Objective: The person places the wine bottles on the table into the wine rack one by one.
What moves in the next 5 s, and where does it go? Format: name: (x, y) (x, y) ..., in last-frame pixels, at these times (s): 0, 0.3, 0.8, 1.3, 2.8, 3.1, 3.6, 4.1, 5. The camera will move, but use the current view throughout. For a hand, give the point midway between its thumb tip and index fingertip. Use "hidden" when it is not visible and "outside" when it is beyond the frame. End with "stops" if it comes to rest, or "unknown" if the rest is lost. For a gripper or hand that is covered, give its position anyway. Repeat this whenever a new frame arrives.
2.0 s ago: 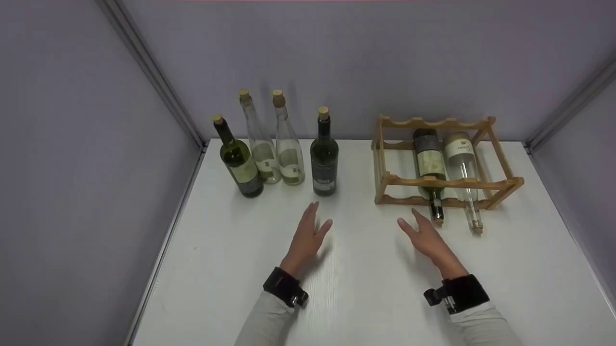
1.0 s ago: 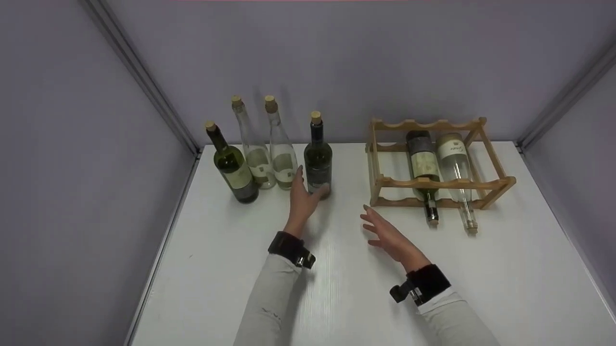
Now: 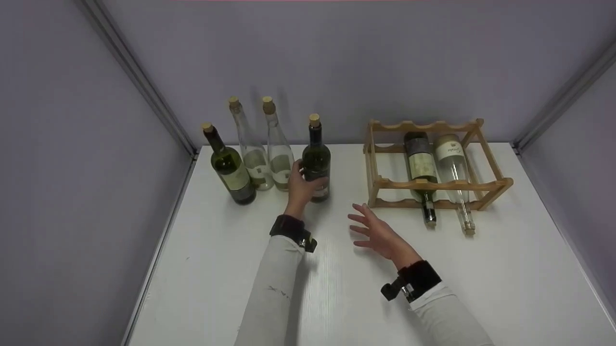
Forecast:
green wine bottle: (317, 165) (320, 172) (332, 185) (338, 203) (354, 215) (364, 220) (385, 225) (403, 228) (428, 228)
left hand: (314, 168) (320, 172) (330, 187) (336, 201) (327, 219) (322, 221) (329, 225) (349, 232) unknown
right hand: (356, 206) (354, 205) (360, 201) (369, 201) (379, 244) (391, 248) (413, 252) (435, 254) (453, 256)

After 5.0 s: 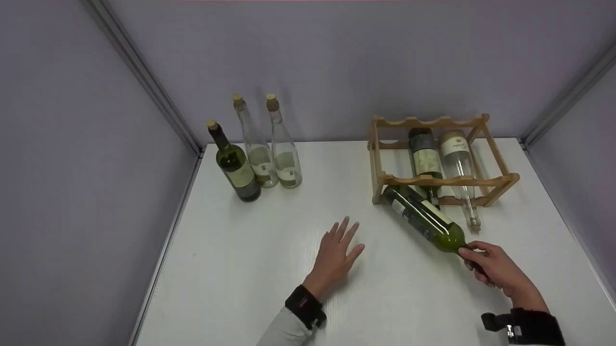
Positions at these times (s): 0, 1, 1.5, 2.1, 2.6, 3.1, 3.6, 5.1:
green wine bottle: (432, 224) (410, 218) (407, 220) (403, 204) (400, 192) (398, 174) (397, 168) (395, 167)
right hand: (458, 252) (414, 265) (409, 265) (404, 248) (401, 234) (396, 216) (394, 210) (393, 212)

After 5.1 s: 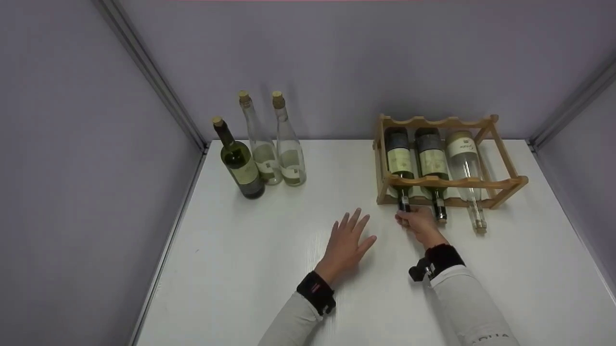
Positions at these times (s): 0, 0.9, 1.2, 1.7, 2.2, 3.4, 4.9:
right hand: (397, 212) (398, 209) (400, 208) (398, 210) (384, 213) (356, 212) (331, 205)

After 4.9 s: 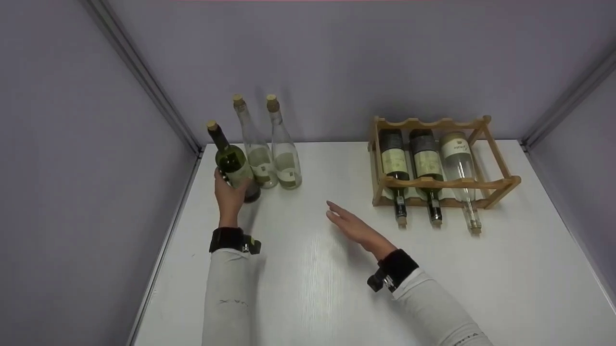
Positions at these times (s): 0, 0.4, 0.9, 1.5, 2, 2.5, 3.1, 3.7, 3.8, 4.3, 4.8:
green wine bottle: (235, 168) (235, 169) (238, 176) (256, 182) (285, 195) (298, 208) (306, 213) (314, 216) (317, 216) (325, 211) (344, 194)
left hand: (233, 170) (233, 167) (238, 172) (256, 185) (284, 196) (298, 208) (306, 213) (312, 214) (313, 214) (318, 213) (327, 217)
right hand: (326, 207) (327, 207) (331, 209) (330, 207) (335, 199) (334, 212) (337, 233) (343, 234) (346, 235) (354, 235) (368, 227)

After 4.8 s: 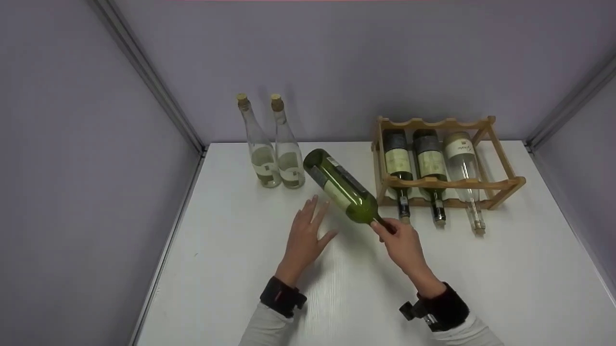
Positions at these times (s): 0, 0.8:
green wine bottle: (347, 193) (377, 181)
left hand: (330, 216) (348, 220)
right hand: (371, 227) (397, 212)

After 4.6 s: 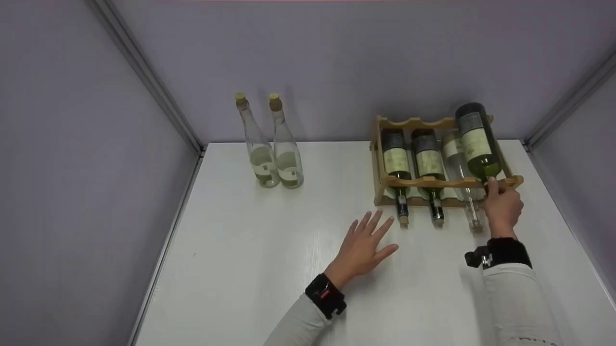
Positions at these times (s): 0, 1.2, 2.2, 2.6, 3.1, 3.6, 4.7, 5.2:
left hand: (393, 231) (394, 233) (401, 234) (387, 228) (364, 222) (335, 207) (280, 157) (279, 141)
right hand: (490, 183) (492, 185) (496, 180) (462, 185) (422, 201) (394, 211) (358, 200) (355, 193)

